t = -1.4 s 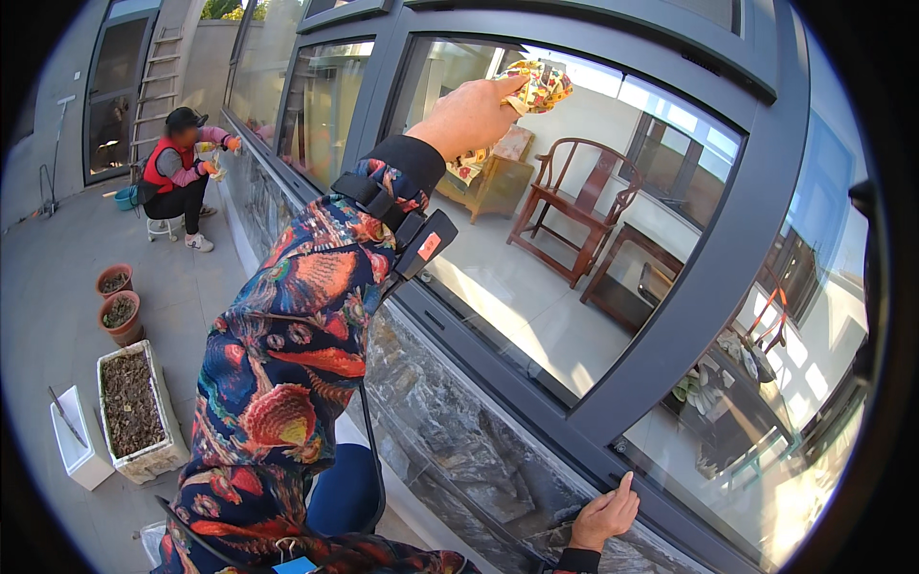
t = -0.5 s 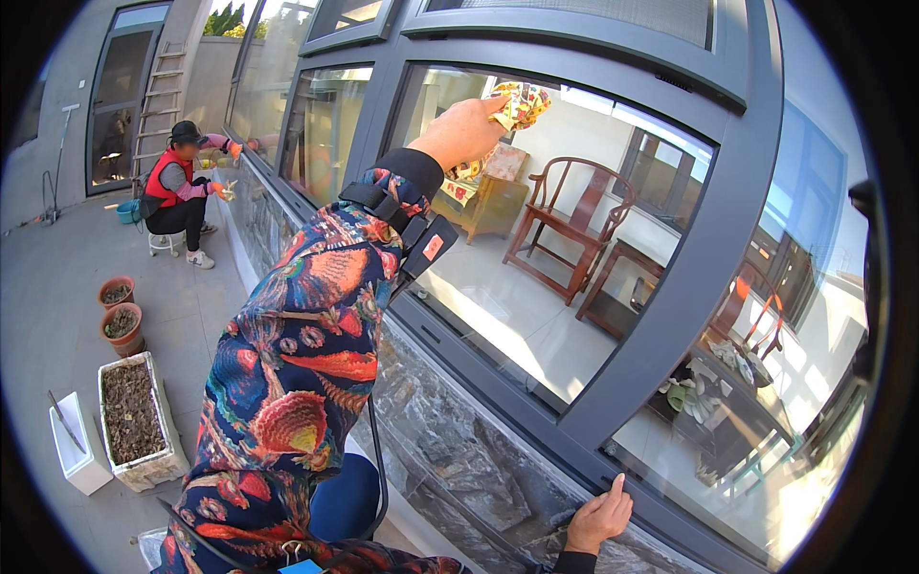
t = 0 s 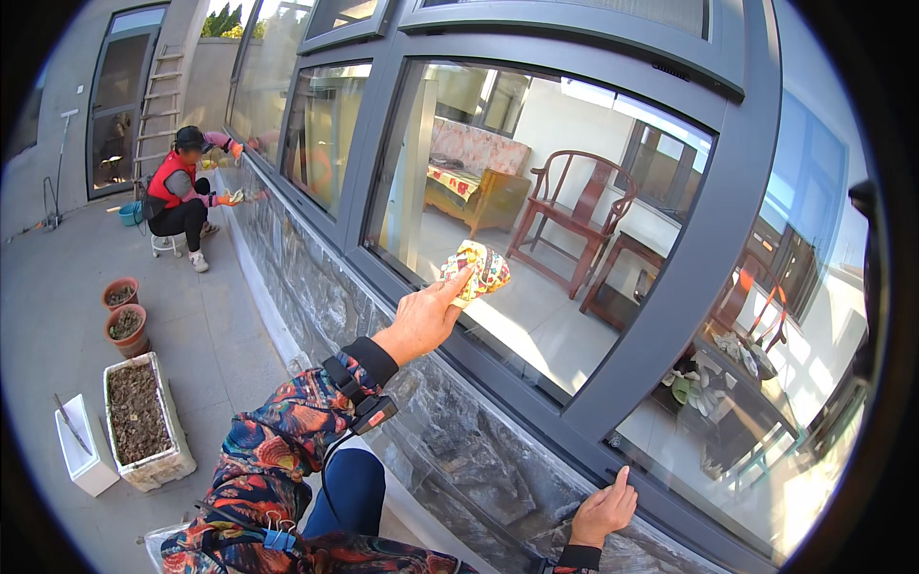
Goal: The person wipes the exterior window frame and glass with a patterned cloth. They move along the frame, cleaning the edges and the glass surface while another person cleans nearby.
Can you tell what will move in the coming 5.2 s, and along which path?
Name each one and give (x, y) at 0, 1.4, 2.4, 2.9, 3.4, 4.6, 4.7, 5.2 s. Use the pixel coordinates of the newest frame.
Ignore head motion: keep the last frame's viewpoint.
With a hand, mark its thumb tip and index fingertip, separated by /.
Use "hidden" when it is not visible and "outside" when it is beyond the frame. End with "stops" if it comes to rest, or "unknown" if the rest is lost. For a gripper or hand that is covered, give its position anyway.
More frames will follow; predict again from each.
yellow patterned cloth bundle: (475, 271) (442, 270) (419, 78) (397, 153) (428, 267) (495, 513) (485, 521) (468, 472)
left hand: (461, 297)/(469, 259) (433, 298)/(433, 265) (420, 92)/(413, 80) (399, 171)/(390, 153) (437, 288)/(421, 266) (490, 515)/(513, 514) (488, 524)/(508, 520) (436, 477)/(467, 495)
right hand: (611, 490)/(628, 467) (617, 495)/(633, 472) (616, 492)/(633, 472) (620, 496)/(634, 474) (618, 487)/(632, 465) (537, 479)/(545, 453) (528, 489)/(532, 469) (516, 489)/(504, 481)

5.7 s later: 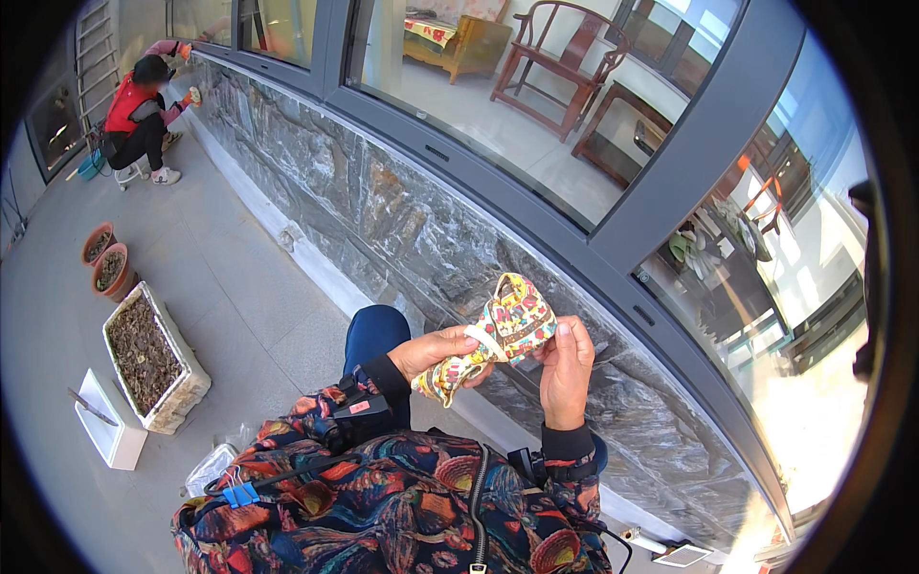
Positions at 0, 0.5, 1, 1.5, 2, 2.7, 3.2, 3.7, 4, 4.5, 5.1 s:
yellow patterned cloth bundle: (503, 327) (525, 276) (520, 271) (609, 214) (589, 199) (457, 115) (358, 78) outside outside outside (725, 21)
left hand: (475, 341)/(498, 352) (514, 308)/(524, 284) (522, 330)/(517, 290) (460, 356)/(462, 338) (457, 355)/(455, 340) (469, 348)/(463, 339) (470, 343)/(460, 341) (469, 341)/(464, 336) (473, 340)/(469, 335) (455, 338)/(450, 329) (452, 340)/(446, 331)
right hand: (564, 322)/(547, 328) (507, 336)/(547, 294) (510, 336)/(522, 305) (640, 275)/(628, 233) (620, 264)/(606, 219) (505, 151)/(478, 123) (385, 95)/(382, 84) outside outside (554, 5)/outside (746, 88)/(751, 53)

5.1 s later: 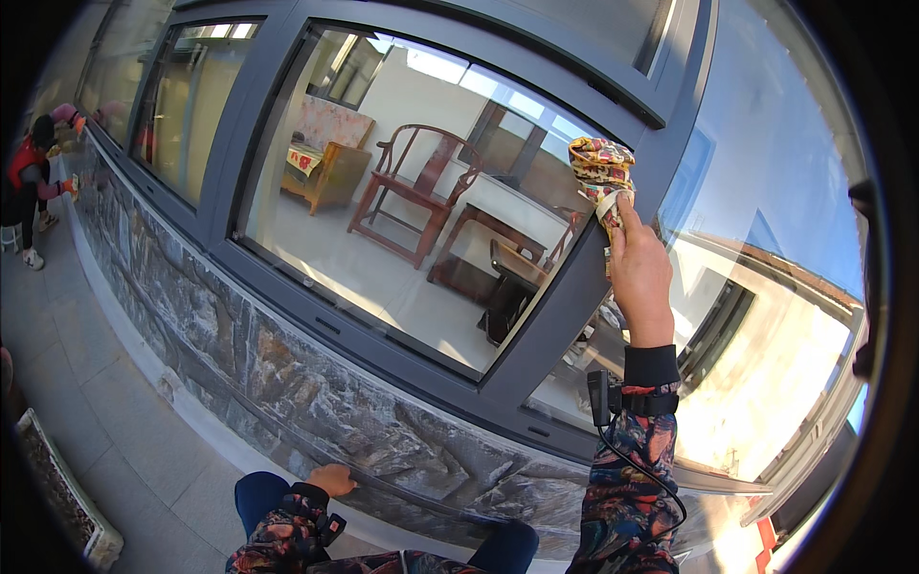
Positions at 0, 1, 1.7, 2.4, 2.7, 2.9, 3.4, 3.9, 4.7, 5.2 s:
yellow patterned cloth bundle: (603, 172) (475, 383) (317, 279) (251, 202) (281, 115) (315, 39) (407, 62) (589, 183) (437, 141) (468, 175)
left hand: (356, 484)/(345, 476) (359, 487)/(349, 478) (376, 485)/(367, 478) (380, 481)/(375, 472) (383, 482)/(376, 475) (383, 483)/(378, 474) (374, 479)/(365, 477) (362, 479)/(351, 473) (344, 472)/(332, 467) (336, 475)/(326, 469)
right hand: (615, 231)/(623, 196) (493, 436)/(489, 402) (359, 322)/(336, 289) (286, 217)/(278, 206) (325, 121)/(308, 109) (350, 47)/(341, 38) (450, 92)/(440, 68) (627, 235)/(616, 197) (488, 189)/(466, 149) (520, 223)/(496, 185)

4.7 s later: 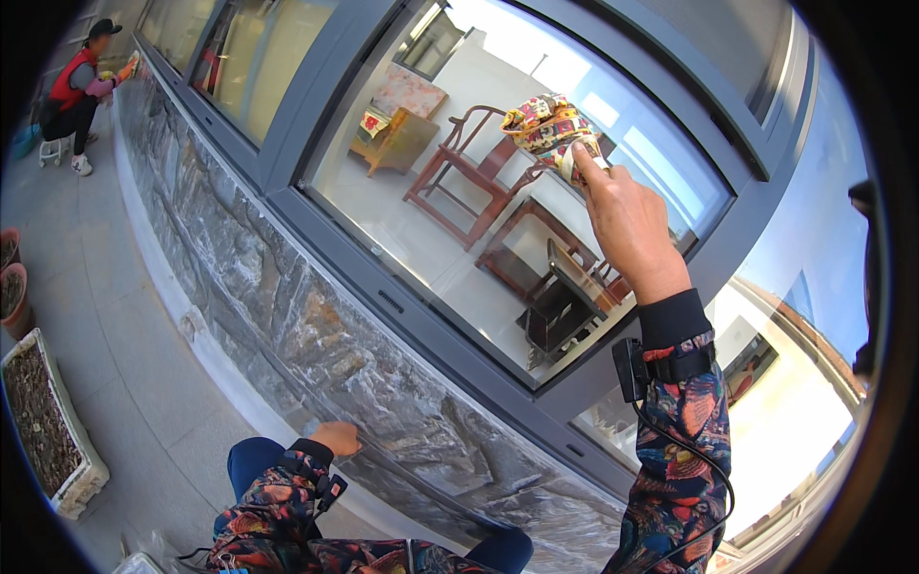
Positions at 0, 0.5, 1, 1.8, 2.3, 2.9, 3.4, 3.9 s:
yellow patterned cloth bundle: (553, 132) (577, 176) (556, 152) (524, 90) (652, 224) (535, 53) (648, 206) (653, 209)
right hand: (595, 195)/(582, 148) (619, 239)/(605, 194) (602, 216)/(586, 171) (563, 139)/(550, 104) (679, 288)/(674, 242) (577, 103)/(565, 77) (678, 272)/(673, 228) (675, 276)/(675, 232)

